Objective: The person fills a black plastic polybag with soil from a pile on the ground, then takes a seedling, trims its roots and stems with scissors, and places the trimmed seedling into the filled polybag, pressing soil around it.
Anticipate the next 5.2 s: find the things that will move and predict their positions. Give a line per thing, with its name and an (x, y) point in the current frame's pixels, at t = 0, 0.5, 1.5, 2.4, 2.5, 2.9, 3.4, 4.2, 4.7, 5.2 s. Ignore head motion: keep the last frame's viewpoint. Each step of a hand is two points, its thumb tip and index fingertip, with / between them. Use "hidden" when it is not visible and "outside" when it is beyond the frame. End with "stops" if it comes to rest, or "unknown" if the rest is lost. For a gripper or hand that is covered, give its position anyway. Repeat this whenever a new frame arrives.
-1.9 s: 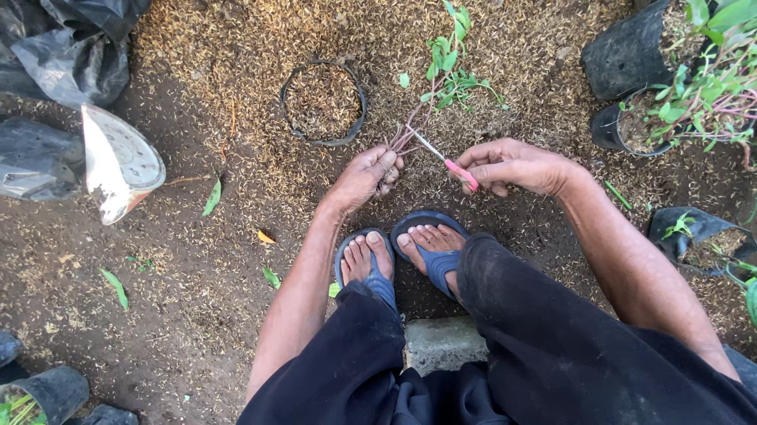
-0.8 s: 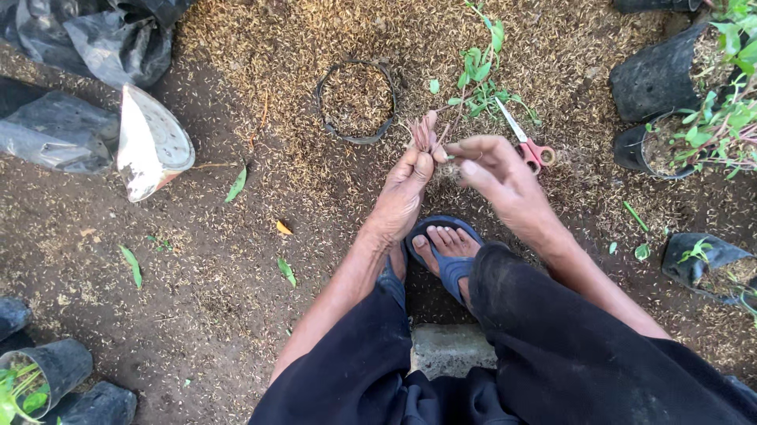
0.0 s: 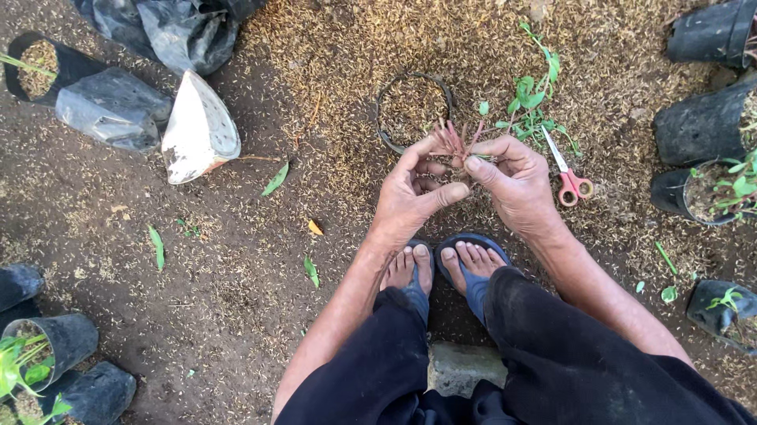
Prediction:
red-stemmed seedling with roots: (455, 146) (408, 167) (412, 88) (410, 115) (408, 118) (408, 124) (408, 114) (408, 113) (412, 113) (417, 111)
left hand: (465, 191)/(445, 135) (409, 168)/(408, 158) (372, 115)/(372, 104) (388, 135)/(385, 126) (391, 133)/(388, 125) (412, 126)/(409, 121) (417, 120)/(416, 114) (413, 121)/(413, 113) (412, 120)/(415, 115) (419, 121)/(416, 115)
right hand: (475, 164)/(474, 153) (434, 175)/(431, 164) (418, 162)/(417, 117) (423, 167)/(428, 134) (436, 162)/(430, 126) (443, 162)/(422, 124) (466, 89)/(444, 64) (464, 106)/(445, 72) (463, 121)/(433, 107) (453, 143)/(426, 127)

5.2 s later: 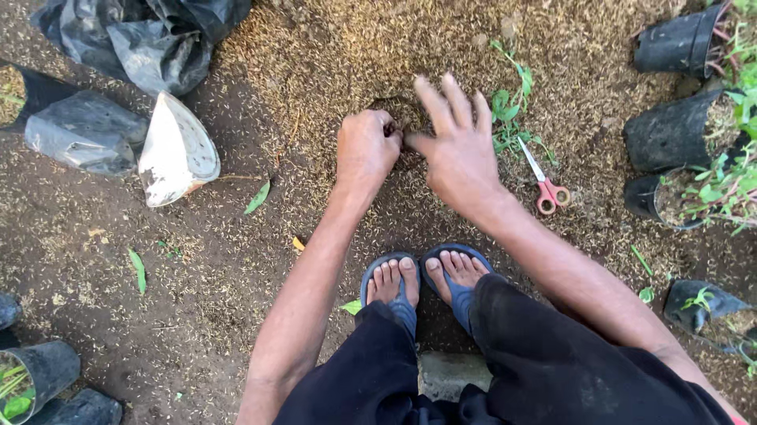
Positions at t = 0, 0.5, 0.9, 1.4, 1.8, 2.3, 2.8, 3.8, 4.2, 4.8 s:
red-stemmed seedling with roots: (394, 129) (389, 123) (396, 133) (396, 133) (396, 133) (394, 125) (394, 133) (394, 133) (394, 133) (403, 145)
leafy seedling tops: (510, 104) (510, 104) (510, 104) (510, 104) (510, 104) (510, 104) (510, 104) (510, 104) (510, 104) (661, 69)
black plastic polybag: (402, 130) (393, 127) (396, 130) (405, 129) (404, 134) (394, 130) (394, 131) (383, 139) (395, 135) (403, 136)
left hand: (398, 135)/(396, 129) (388, 152)/(353, 133) (392, 149)/(368, 100) (406, 138)/(400, 124) (405, 138)/(394, 118) (375, 138)/(357, 115) (373, 134)/(356, 101) (382, 149)/(352, 135) (379, 142)/(351, 118) (387, 141)/(371, 108)
right hand: (432, 156)/(405, 141) (445, 150)/(426, 116) (431, 93)/(421, 60) (409, 97)/(401, 77) (408, 119)/(402, 113) (435, 124)/(428, 123) (443, 120)/(435, 113) (403, 120)/(409, 108) (488, 126)/(539, 111) (616, 88)/(624, 75)

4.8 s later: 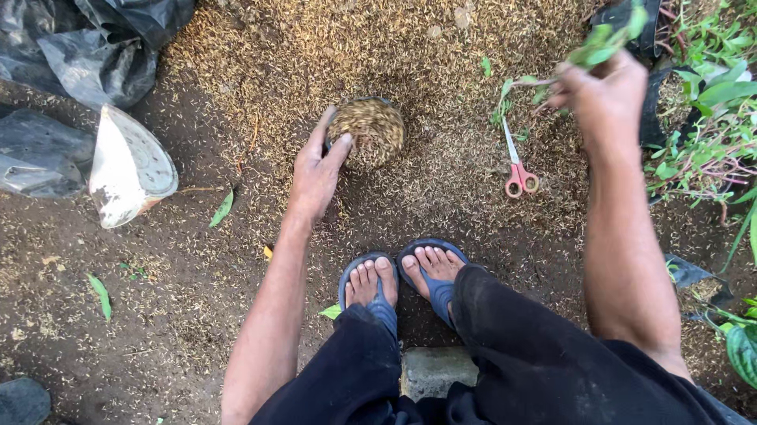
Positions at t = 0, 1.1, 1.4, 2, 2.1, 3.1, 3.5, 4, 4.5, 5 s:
leafy seedling tops: (597, 50) (575, 53) stops
black plastic polybag: (365, 132) (378, 126) (376, 123) (376, 129) (380, 133) (384, 126) (385, 130) (388, 134) (395, 133) (381, 130)
left hand: (349, 138)/(331, 105) (375, 150)/(378, 119) (372, 145)/(379, 118) (364, 109)/(353, 95) (359, 117)/(347, 111) (386, 136)/(379, 106) (342, 122)/(344, 103) (393, 154)/(362, 104) (383, 136)/(373, 109) (369, 144)/(340, 102)
right hand: (567, 71)/(573, 58) (389, 89)/(374, 73) (384, 112)/(383, 104) (400, 129)/(398, 113) (416, 106)/(412, 87) (394, 139)/(394, 130) (422, 145)/(423, 115) (434, 165)/(429, 149) (413, 130)/(409, 105) (406, 141)/(405, 124)

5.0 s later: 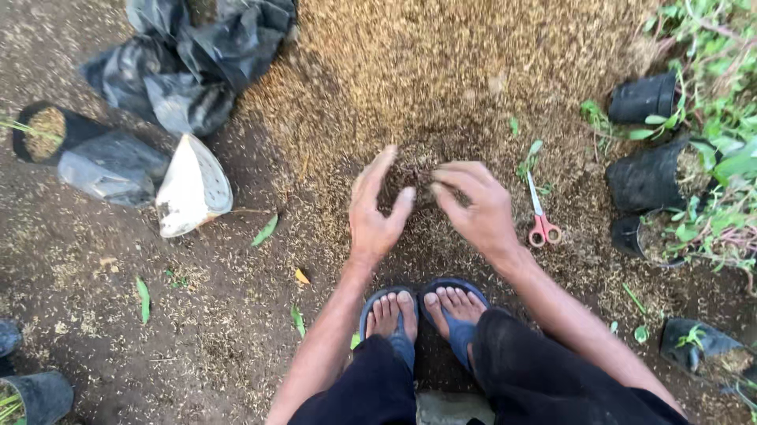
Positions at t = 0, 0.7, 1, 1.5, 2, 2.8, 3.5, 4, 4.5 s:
red-stemmed seedling with roots: (419, 181) (419, 181) (410, 176) (399, 162) (379, 166) (40, 248) (45, 285) (7, 276) outside
black plastic polybag: (419, 177) (415, 176) (412, 172) (415, 153) (401, 153) (81, 231) (94, 265) (53, 264) (70, 277)
left hand: (407, 188)/(386, 151) (392, 174)/(374, 165) (373, 152)/(380, 148) (385, 163)/(388, 177) (365, 176)/(369, 183) (73, 263)/(99, 257) (92, 296)/(118, 290) (42, 289)/(73, 281) (94, 245)/(96, 243)
right hand: (441, 188)/(442, 174) (438, 167)/(438, 148) (425, 162)/(422, 147) (436, 153)/(443, 147) (426, 157)/(432, 155) (380, 201)/(386, 200) (71, 253)/(101, 246) (13, 248)/(45, 241) (273, 241)/(268, 234)

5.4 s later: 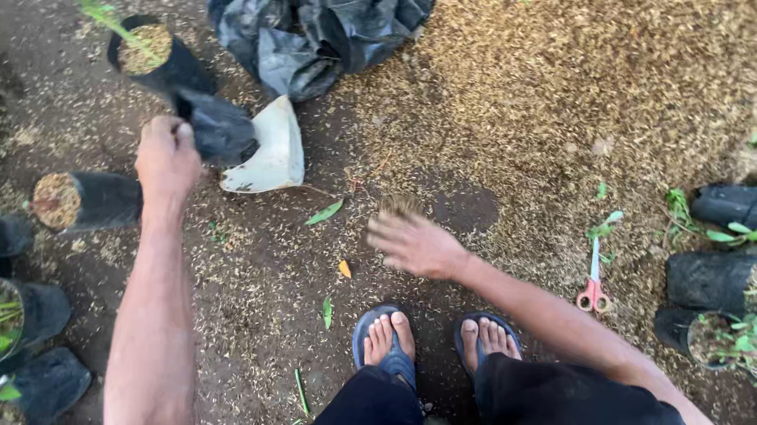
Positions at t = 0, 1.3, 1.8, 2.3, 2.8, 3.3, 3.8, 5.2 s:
black plastic polybag: (218, 128) (470, 215) (470, 215) (470, 215) (470, 215) (470, 215) (470, 215) (448, 206)
small green leafy sprig: (603, 227) (603, 227) (603, 227) (603, 227) (603, 227) (749, 221) hidden hidden
left hand: (187, 124)/(183, 128) (424, 253)/(419, 218) (380, 233)/(364, 213) (378, 235)/(369, 218) (375, 236)/(368, 217) (373, 238)/(367, 221) (381, 235)/(373, 214) (431, 237)/(440, 187)
right hand: (384, 263)/(367, 229) (589, 120)/(589, 110) (608, 97)/(622, 97) (603, 97)/(615, 113) (635, 160)/(658, 164) (727, 233)/(734, 230) (637, 113)/(744, 74) (490, 178)/(464, 198)

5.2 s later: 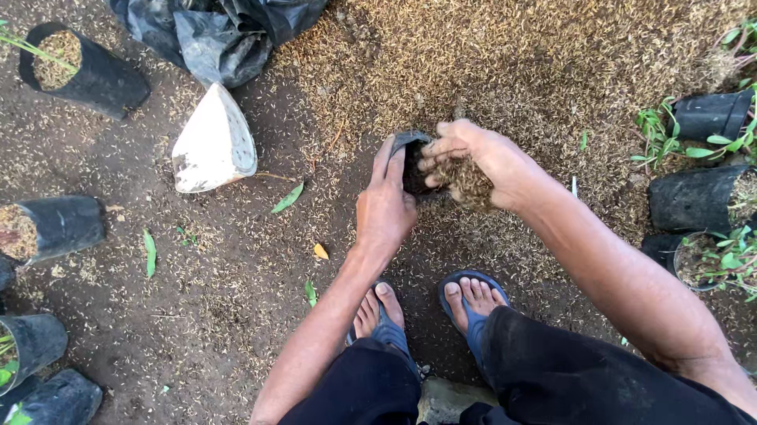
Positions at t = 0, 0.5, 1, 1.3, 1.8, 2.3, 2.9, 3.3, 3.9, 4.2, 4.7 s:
left hand: (399, 201)/(399, 146) (394, 193)/(398, 135) (393, 200)/(399, 140) (395, 193)/(400, 132) (397, 194)/(407, 145) (398, 186)/(403, 131) (393, 181)/(392, 127) (385, 159)/(405, 138) (389, 178)/(409, 138) (391, 171)/(402, 132) (397, 211)/(407, 200)
right hand: (444, 127)/(425, 153) (423, 172)/(416, 168) (477, 136)/(500, 97) (486, 167)/(490, 138) (433, 138)/(426, 149) (408, 175)/(405, 169) (476, 96)/(502, 68) (487, 118)/(489, 117) (426, 175)/(421, 156) (413, 173)/(405, 163) (420, 184)/(417, 181)

